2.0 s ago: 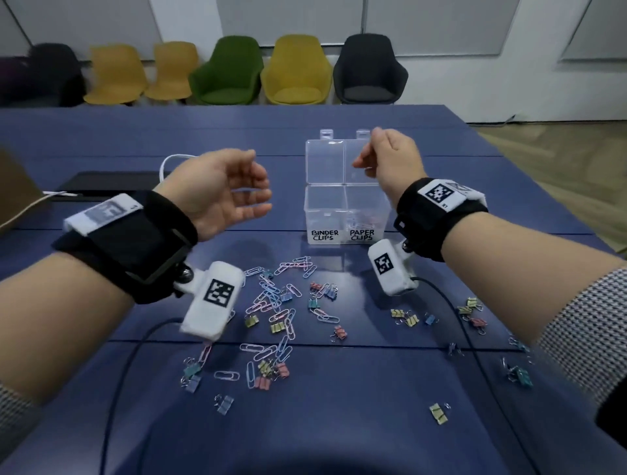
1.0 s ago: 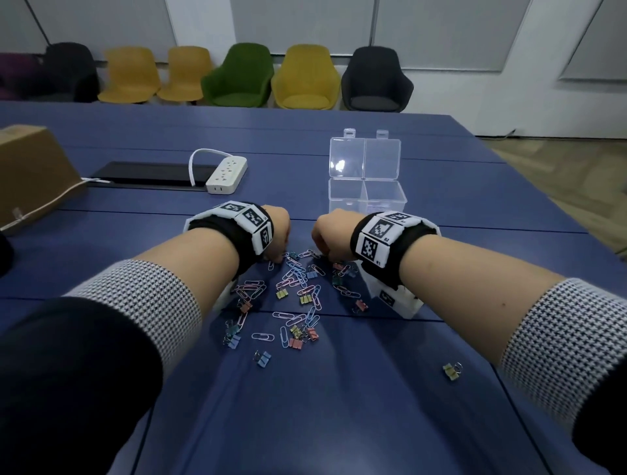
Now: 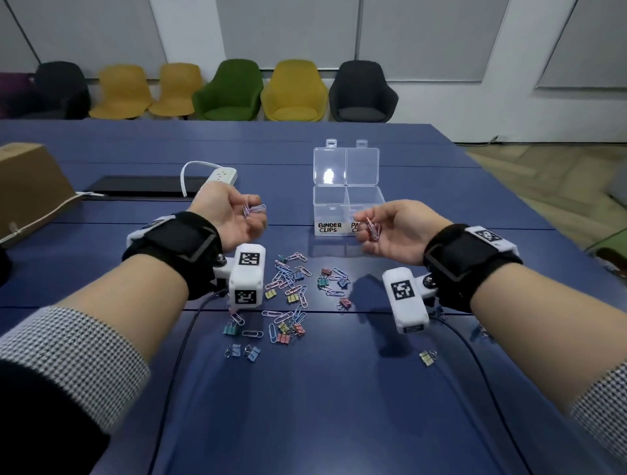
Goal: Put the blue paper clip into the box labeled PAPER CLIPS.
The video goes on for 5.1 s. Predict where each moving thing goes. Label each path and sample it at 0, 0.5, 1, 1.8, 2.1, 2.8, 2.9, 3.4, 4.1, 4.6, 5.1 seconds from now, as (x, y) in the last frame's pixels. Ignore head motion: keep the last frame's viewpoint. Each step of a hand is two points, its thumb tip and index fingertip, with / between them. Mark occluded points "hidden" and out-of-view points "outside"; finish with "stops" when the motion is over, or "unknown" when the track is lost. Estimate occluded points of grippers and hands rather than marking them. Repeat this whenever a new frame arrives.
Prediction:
bunch of blue and pink paper clips: (253, 210) hidden hidden hidden hidden (240, 228) (238, 231) hidden hidden (273, 215) (246, 248)
bunch of pink paper clips: (372, 228) hidden hidden hidden hidden (360, 240) (354, 241) hidden hidden (348, 223) hidden
left hand: (249, 209)/(251, 201) (331, 278)/(318, 273) (276, 264)/(263, 257) (278, 285)/(265, 279) (275, 280)/(266, 278) (237, 213)/(241, 211) (249, 208)/(245, 214) (286, 269)/(287, 258) (285, 271)/(279, 266) (270, 218)/(265, 219) (254, 231)/(258, 234)
right hand: (367, 227)/(360, 219) (349, 275)/(361, 273) (329, 295)/(342, 271) (334, 295)/(340, 292) (334, 299)/(348, 299) (344, 226)/(352, 224) (339, 228)/(340, 220) (297, 251)/(304, 246) (320, 267)/(321, 257) (342, 220)/(347, 220) (316, 234)/(313, 240)

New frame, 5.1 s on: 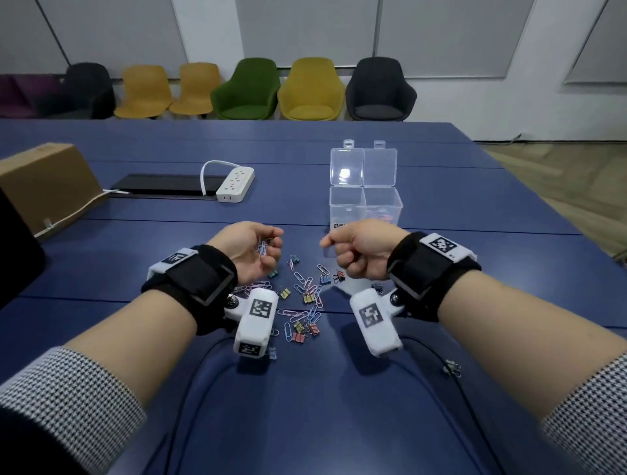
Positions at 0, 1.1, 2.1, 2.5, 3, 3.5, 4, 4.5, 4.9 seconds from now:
bunch of blue and pink paper clips: (264, 248) hidden (255, 223) (218, 264) hidden hidden hidden (295, 241) (344, 245)
bunch of pink paper clips: hidden hidden (319, 256) (364, 254) hidden hidden hidden (411, 256) hidden
left hand: (271, 231)/(275, 234) (285, 269)/(296, 262) (269, 222)/(257, 222) (239, 237)/(229, 245) (244, 288)/(233, 282) (243, 288)/(231, 296) (267, 244)/(259, 252) (302, 227)/(307, 226) (365, 241)/(360, 244)
right hand: (332, 236)/(329, 242) (309, 262)/(310, 259) (319, 261)/(328, 268) (347, 225)/(356, 244) (314, 307)/(330, 291) (325, 298)/(336, 299) (328, 297)/(325, 297) (390, 250)/(396, 246) (411, 223)/(434, 241)

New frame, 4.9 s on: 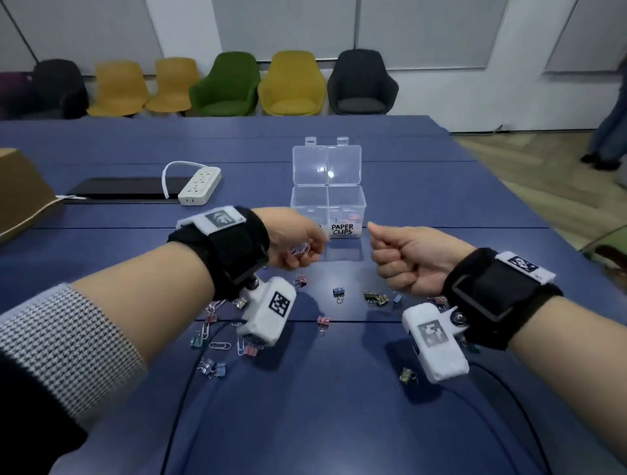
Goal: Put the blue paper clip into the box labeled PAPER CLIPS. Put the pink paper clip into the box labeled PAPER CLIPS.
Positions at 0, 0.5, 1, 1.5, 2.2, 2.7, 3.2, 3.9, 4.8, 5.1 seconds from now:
bunch of pink paper clips: hidden hidden hidden hidden hidden hidden (209, 292) hidden (194, 294) (200, 304)
left hand: (323, 244)/(315, 248) (332, 132)/(352, 168) (264, 194)/(264, 202) (198, 312)/(223, 285) (215, 302)/(227, 296) (212, 297)/(221, 301) (203, 291)/(211, 293) (210, 323)/(206, 312) (196, 292)/(205, 285) (233, 295)/(220, 298)
right hand: (367, 225)/(389, 243) (358, 136)/(366, 156) (345, 143)/(342, 165) (273, 298)/(267, 275) (273, 316)/(268, 309) (289, 308)/(287, 308) (283, 261)/(273, 262) (246, 327)/(232, 318) (271, 341)/(284, 328) (281, 344)/(293, 339)

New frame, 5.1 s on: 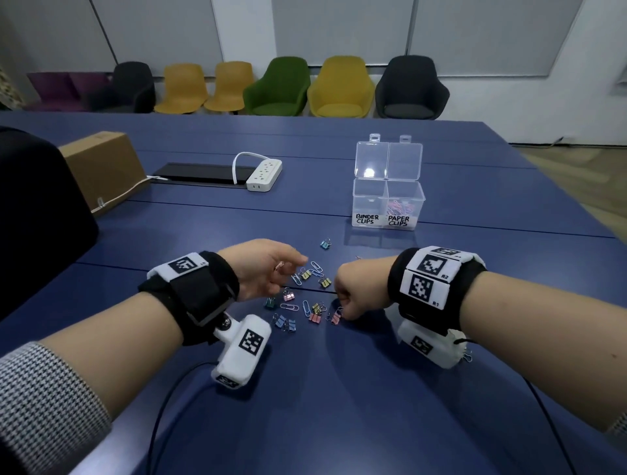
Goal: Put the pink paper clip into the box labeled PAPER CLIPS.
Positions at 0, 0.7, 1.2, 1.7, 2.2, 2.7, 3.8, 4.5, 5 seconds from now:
bunch of pink paper clips: (279, 266) hidden hidden hidden (266, 250) hidden (362, 257) (400, 170) hidden
bunch of pink and blue paper clips: hidden hidden (345, 271) (349, 244) hidden hidden (513, 254) hidden hidden
left hand: (305, 263)/(296, 263) (304, 300)/(302, 276) (301, 287)/(300, 281) (302, 252)/(298, 256) (274, 236)/(274, 236) (311, 263)/(297, 266) (372, 248)/(376, 249) (407, 123)/(419, 151) (373, 123)/(385, 151)
right hand: (344, 311)/(354, 309) (343, 314)/(357, 302) (345, 277)/(358, 278) (342, 229)/(347, 229) (316, 262)/(318, 257) (336, 291)/(346, 282) (508, 254)/(503, 246) (458, 172)/(453, 177) (404, 143)/(404, 156)

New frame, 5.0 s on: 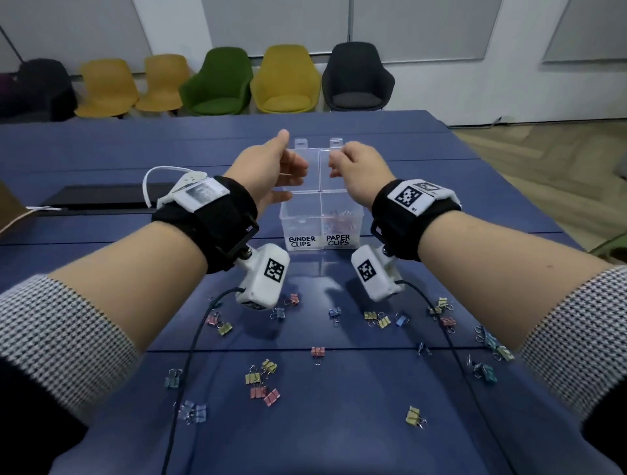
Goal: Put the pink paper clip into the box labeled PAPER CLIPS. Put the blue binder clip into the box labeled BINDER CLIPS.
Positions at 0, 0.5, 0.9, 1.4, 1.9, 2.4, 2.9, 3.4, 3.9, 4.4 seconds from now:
bunch of blue binder clips: (193, 412) (193, 412) (193, 412) hidden hidden hidden hidden (198, 298) hidden hidden
bunch of teal binder clips: (483, 371) (483, 371) (483, 371) hidden hidden hidden hidden (415, 311) hidden hidden
left hand: (288, 132)/(306, 166) (234, 298)/(223, 288) (181, 418)/(189, 352) (222, 419)/(224, 387) (244, 404)/(243, 389) (240, 388)/(241, 390) (231, 373)/(232, 376) (214, 277)/(221, 274) (303, 159)/(305, 172) (274, 195)/(273, 206)
right hand: (332, 152)/(332, 169) (417, 252)/(422, 261) (488, 330)/(472, 312) (448, 380)/(442, 354) (416, 361)/(410, 354) (417, 352)/(412, 353) (423, 352)/(421, 367) (394, 315)/(391, 316) (375, 198)/(369, 204) (307, 189)/(307, 179)

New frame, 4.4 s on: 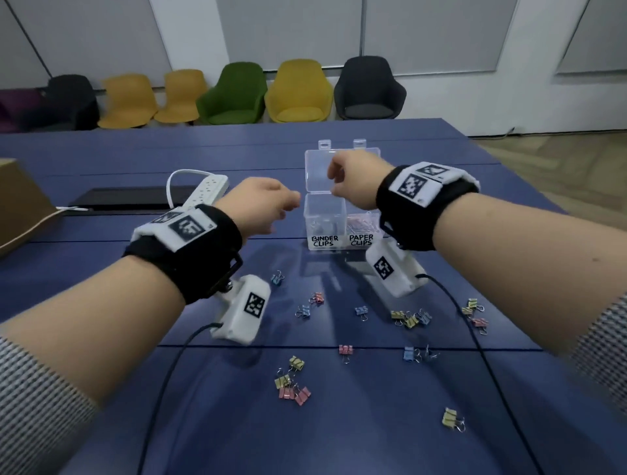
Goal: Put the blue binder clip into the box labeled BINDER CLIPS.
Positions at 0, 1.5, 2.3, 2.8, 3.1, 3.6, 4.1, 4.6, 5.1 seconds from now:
bunch of yellow and pink binder clips: (288, 379) (288, 379) (288, 379) (295, 382) (293, 365) (259, 366) (273, 347) (286, 330) (298, 314)
pink binder clip: (303, 396) (303, 396) (303, 396) (303, 396) (303, 396) (303, 396) (306, 368) (310, 340) (313, 311)
pair of yellow and pink binder clips: (474, 313) (474, 313) hidden hidden (485, 323) hidden hidden hidden (479, 314)
left hand: (300, 191)/(299, 202) (284, 406)/(301, 346) (287, 403)/(297, 368) (288, 400)/(296, 378) (291, 380)/(295, 372) (275, 337)/(273, 353) (320, 407)/(296, 395) (319, 389)/(299, 402) (318, 306)/(318, 315)
right hand: (332, 187)/(331, 178) outside (453, 328)/(446, 318) (462, 342)/(467, 340) (481, 313)/(481, 324) (459, 377)/(452, 397) (438, 420)/(450, 410) (473, 375)/(472, 382) (460, 309)/(454, 321)

